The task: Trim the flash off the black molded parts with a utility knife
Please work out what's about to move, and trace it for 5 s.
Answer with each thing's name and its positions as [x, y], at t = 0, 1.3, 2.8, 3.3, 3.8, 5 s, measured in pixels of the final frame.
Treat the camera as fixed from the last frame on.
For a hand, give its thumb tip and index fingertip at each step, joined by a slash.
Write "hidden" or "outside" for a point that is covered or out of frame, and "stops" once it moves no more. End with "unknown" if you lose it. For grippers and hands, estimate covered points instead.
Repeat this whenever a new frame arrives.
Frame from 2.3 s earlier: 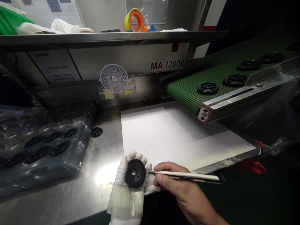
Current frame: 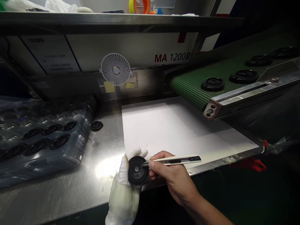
white utility knife: [172, 161] [175, 169] hidden outside [167, 164] [156, 168]
black molded disc: [138, 170] [140, 176] hidden [107, 126] stops
black molded disc: [213, 84] [213, 84] [228, 77] [172, 193] [136, 162] [128, 154]
left hand: [128, 157]/[136, 151] [147, 169]/[143, 166] [232, 77]/[224, 78] [168, 164]/[171, 164] [132, 145]/[131, 143] [127, 139]/[127, 138]
right hand: [151, 161]/[152, 163] [157, 173]/[158, 172] unknown

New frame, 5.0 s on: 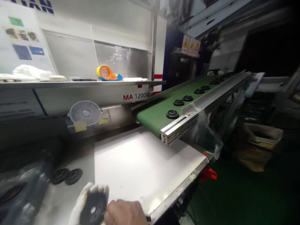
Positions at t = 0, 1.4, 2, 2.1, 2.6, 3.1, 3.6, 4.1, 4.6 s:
white utility knife: [129, 216] outside outside outside outside outside outside outside outside
black molded disc: [94, 209] outside [87, 224] [88, 224] outside outside outside stops
left hand: [93, 187]/[93, 186] [81, 202]/[82, 196] [83, 202]/[83, 196] [84, 203]/[85, 193] [82, 202]/[82, 196] [84, 202]/[86, 197] [85, 203]/[86, 196] [83, 204]/[82, 198] [86, 206]/[90, 195]
right hand: [105, 218]/[109, 219] outside outside outside outside outside outside stops

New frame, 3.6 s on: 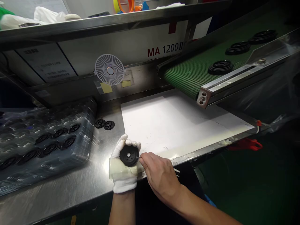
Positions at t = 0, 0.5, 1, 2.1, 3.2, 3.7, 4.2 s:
white utility knife: [158, 166] [159, 164] [160, 164] [161, 165] [159, 167] [181, 148] [155, 155]
right hand: [143, 158]/[145, 164] [143, 158]/[144, 164] [144, 159]/[145, 165] [144, 162]/[145, 168] [143, 162]/[145, 168] [163, 146]/[161, 142] [155, 156]/[149, 155]

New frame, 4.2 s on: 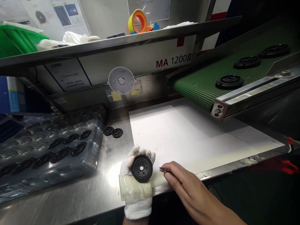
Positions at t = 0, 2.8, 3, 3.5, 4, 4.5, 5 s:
white utility knife: [167, 171] [221, 145] [172, 162] [170, 177] [171, 187] [172, 189] outside
black molded disc: [142, 169] [113, 132] stops
black molded disc: [229, 82] [191, 99] [150, 151] [138, 173] [139, 171] [140, 174] outside
left hand: [134, 158]/[135, 149] [197, 92]/[196, 89] [145, 139]/[148, 137] [132, 160]/[134, 158] [133, 159]/[135, 157] [131, 160]/[133, 156] [127, 185]/[127, 176]
right hand: [168, 173]/[160, 171] [218, 146]/[203, 146] [175, 160]/[170, 166] [152, 170]/[153, 176] [152, 177]/[156, 185] [151, 181]/[153, 187] [161, 212]/[162, 218]

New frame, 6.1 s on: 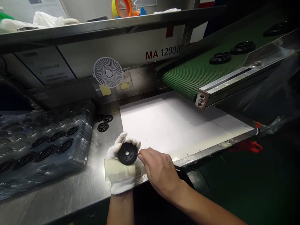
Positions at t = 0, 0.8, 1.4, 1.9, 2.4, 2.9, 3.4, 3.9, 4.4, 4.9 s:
white utility knife: [158, 162] [158, 165] [158, 167] [158, 169] [158, 170] [158, 171] [181, 160] [172, 151] [202, 144] [175, 164]
black molded disc: [127, 153] [129, 152] [129, 154] [129, 154] [129, 155] [125, 157] [124, 157] [129, 161] [134, 163] [137, 171]
left hand: [121, 143]/[123, 135] [123, 142]/[122, 134] [122, 143]/[121, 135] [122, 143]/[122, 137] [123, 144]/[123, 138] [119, 146]/[121, 140] [118, 146]/[119, 139] [122, 156]/[125, 142] [128, 150]/[137, 148] [128, 158]/[134, 154]
right hand: [141, 157]/[142, 161] [141, 160]/[142, 166] [140, 161]/[142, 168] [140, 163]/[141, 170] [140, 165]/[141, 171] [141, 168]/[143, 174] [154, 163]/[165, 168] [174, 157]/[167, 138] [185, 152]/[176, 129] [150, 167]/[153, 169]

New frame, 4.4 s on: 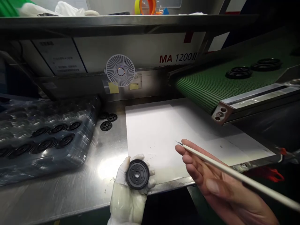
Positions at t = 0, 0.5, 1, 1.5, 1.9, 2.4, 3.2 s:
white utility knife: [230, 171] [189, 187] [189, 187] [188, 186] [188, 186] [198, 176] [184, 183]
black molded disc: [137, 174] [141, 185] [143, 187] [143, 188] [143, 187] [139, 178] [145, 182]
left hand: [132, 158]/[141, 156] [132, 168]/[138, 163] [139, 173]/[143, 167] [144, 179]/[145, 168] [146, 179]/[144, 169] [146, 173]/[145, 164] [150, 177]/[144, 173]
right hand: [207, 177]/[191, 144] [157, 185]/[159, 187] [156, 179]/[156, 181] [155, 180]/[155, 186] [155, 180]/[155, 184] [169, 173]/[170, 170] [161, 184]/[161, 182]

